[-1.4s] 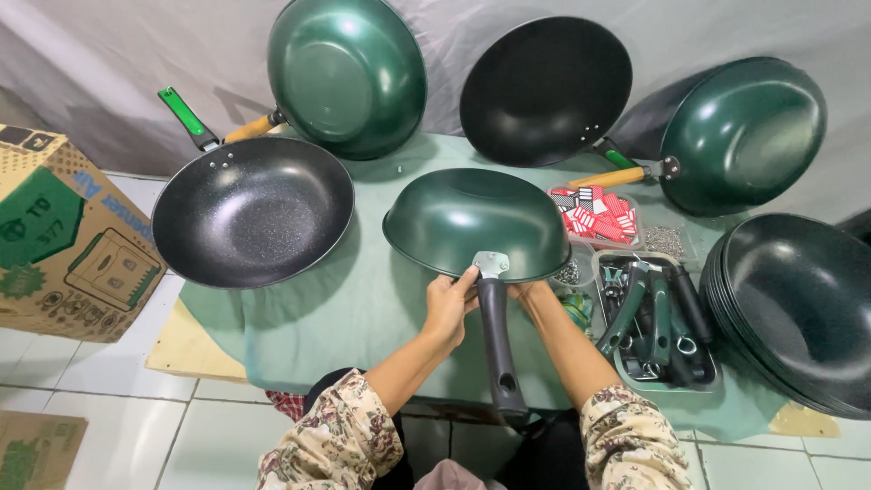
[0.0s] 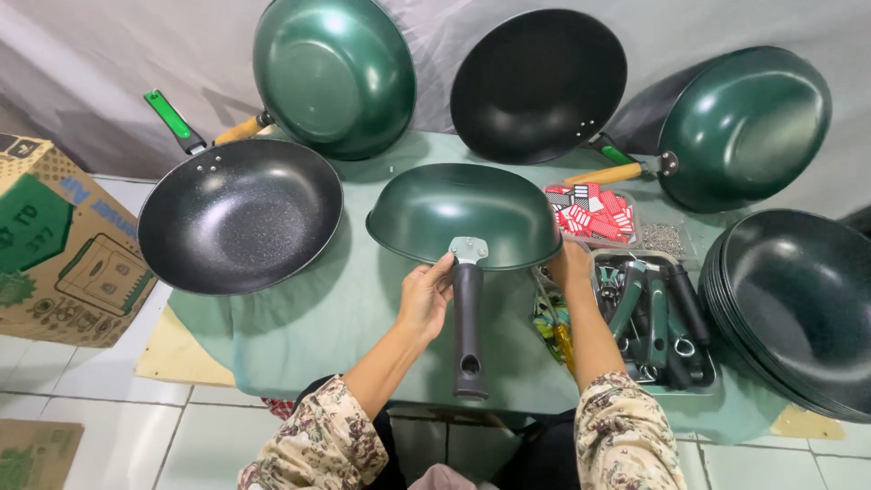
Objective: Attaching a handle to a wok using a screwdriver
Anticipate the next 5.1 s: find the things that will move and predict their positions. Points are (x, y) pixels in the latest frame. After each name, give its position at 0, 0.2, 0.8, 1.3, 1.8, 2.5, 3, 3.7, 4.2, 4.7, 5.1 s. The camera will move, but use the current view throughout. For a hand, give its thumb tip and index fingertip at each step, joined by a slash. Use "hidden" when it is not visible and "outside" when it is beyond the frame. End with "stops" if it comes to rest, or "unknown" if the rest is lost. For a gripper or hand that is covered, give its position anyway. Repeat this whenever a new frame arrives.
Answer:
left hand: (450, 254)/(437, 270) (452, 256)/(440, 270) (463, 264)/(456, 271) stops
right hand: (555, 251)/(556, 253) (566, 243)/(564, 247) (483, 251)/(480, 243) (464, 262)/(461, 262) (464, 265)/(464, 260) (463, 263)/(469, 263) stops

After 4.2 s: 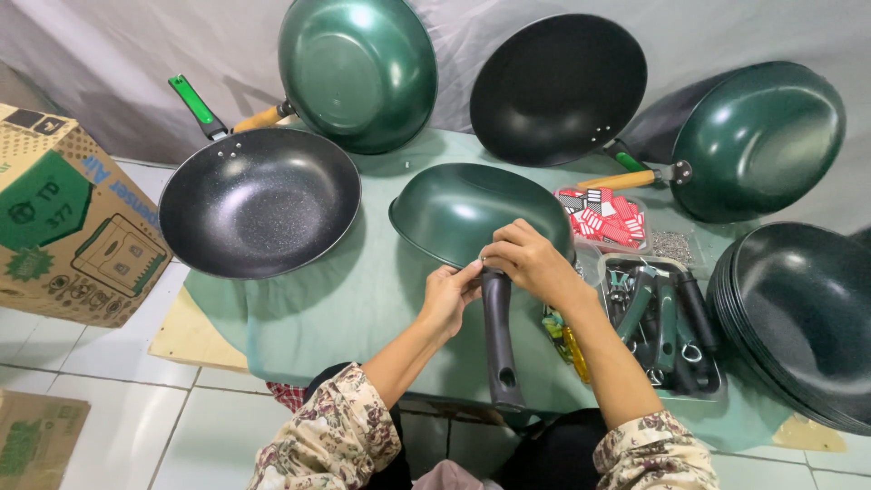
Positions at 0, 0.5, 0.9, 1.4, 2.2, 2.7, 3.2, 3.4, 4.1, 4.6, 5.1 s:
right hand: (484, 256)/(487, 257) (483, 256)/(490, 259) (484, 254)/(488, 257) (480, 264)/(487, 248) (564, 226)/(556, 218) (530, 313)/(529, 311) (506, 342)/(510, 322) (518, 316)/(522, 311) (564, 272)/(570, 260) (582, 260)/(580, 262) (574, 265)/(574, 266)

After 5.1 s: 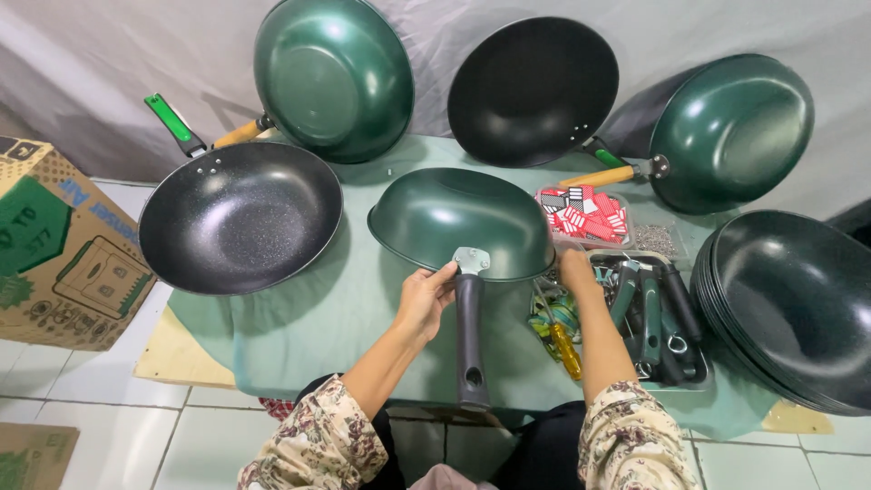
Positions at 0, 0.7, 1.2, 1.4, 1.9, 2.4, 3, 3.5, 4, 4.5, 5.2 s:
right hand: (560, 263)/(560, 264) (547, 263)/(547, 261) (587, 236)/(581, 229) (565, 220)/(563, 206) (464, 253)/(446, 251) (462, 256)/(449, 247) (463, 259)/(463, 258) (463, 256)/(464, 256) (464, 255)/(464, 260) (478, 251)/(467, 258) (491, 244)/(477, 266)

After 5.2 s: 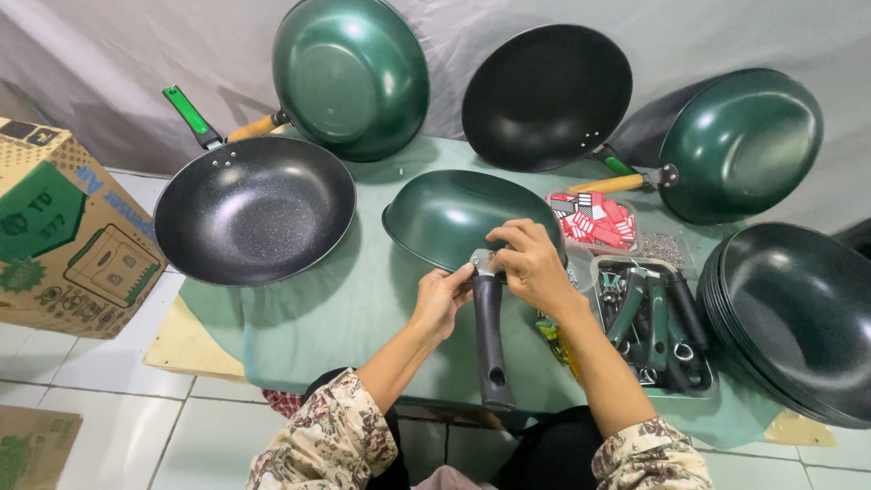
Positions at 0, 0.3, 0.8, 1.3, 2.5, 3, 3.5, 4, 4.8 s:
green wok with dark handle: (474, 227) (472, 228) (470, 226) (467, 229) (466, 231) (470, 231) (475, 238) (495, 233) (478, 257)
left hand: (470, 267)/(468, 271) (469, 267)/(466, 273) (464, 264)/(463, 271) (460, 259)/(456, 272) (457, 260)/(453, 274) (463, 275)/(456, 282) (415, 287)/(418, 218) (400, 265)/(408, 216) (409, 292)/(402, 265)
right hand: (504, 247)/(489, 268) (503, 244)/(488, 268) (508, 250)/(483, 261) (492, 258)/(462, 258) (480, 266)/(478, 249) (534, 269)/(512, 234) (536, 264)/(508, 239) (573, 242)/(600, 203) (575, 337)/(580, 338)

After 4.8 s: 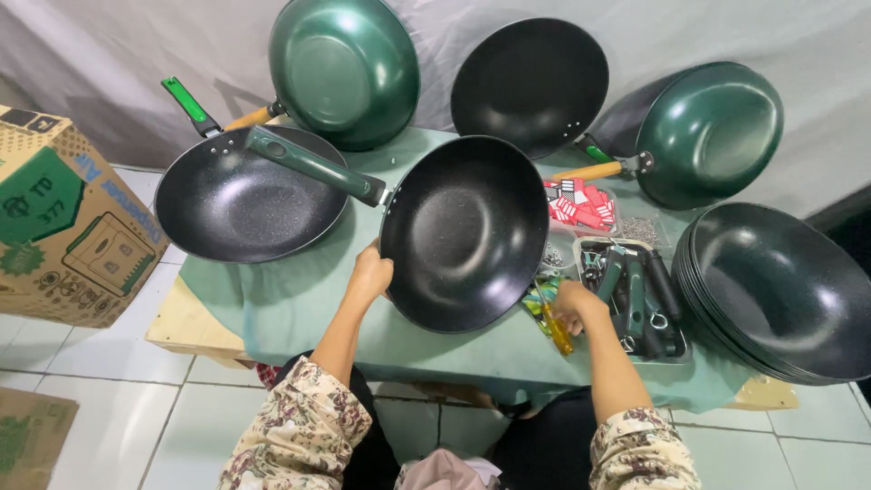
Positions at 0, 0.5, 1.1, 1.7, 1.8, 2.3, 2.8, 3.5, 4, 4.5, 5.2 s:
green wok with dark handle: (464, 233) (460, 233) (466, 230) (472, 231) (473, 230) (494, 240) (506, 241) (491, 234) (494, 233) (493, 232) (487, 232)
yellow-handled screwdriver: (550, 313) (570, 314) (553, 247) (472, 259) (473, 260) (488, 271) (489, 273) (492, 224) (481, 215) (477, 212) (481, 204)
left hand: (399, 265)/(393, 242) (393, 268)/(392, 248) (401, 271)/(389, 249) (418, 293)/(410, 291) (418, 292)/(411, 289) (422, 285)/(419, 281) (418, 250)/(415, 245) (413, 220)/(418, 210) (418, 218)/(417, 196) (420, 217)/(418, 201) (417, 219)/(414, 204)
right hand: (557, 317)/(562, 318) (560, 318)/(575, 320) (554, 264)/(558, 257) (472, 274)/(472, 259) (470, 275)/(472, 259) (483, 287)/(485, 272) (483, 286)/(488, 271) (498, 243)/(499, 223) (491, 237)/(489, 216) (501, 252)/(504, 214) (512, 232)/(518, 201)

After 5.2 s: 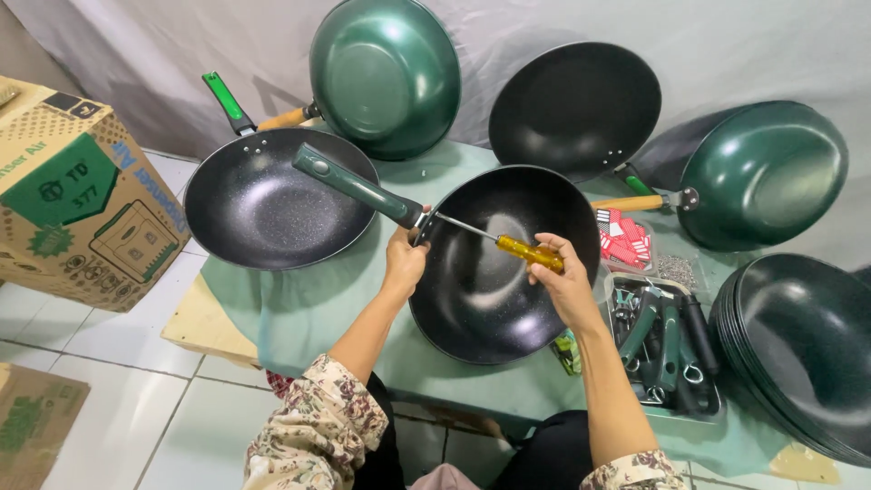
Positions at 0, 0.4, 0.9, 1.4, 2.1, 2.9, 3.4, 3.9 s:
left hand: (431, 245)/(430, 229) (432, 242)/(427, 228) (430, 237)/(426, 227) (428, 245)/(422, 235) (430, 261)/(420, 242) (425, 262)/(418, 241) stops
right hand: (531, 267)/(540, 234) (536, 262)/(542, 231) (538, 254)/(534, 240) (538, 253)/(531, 246) (542, 254)/(541, 239) (538, 257)/(535, 246) (542, 253)/(535, 247) (544, 252)/(539, 244)

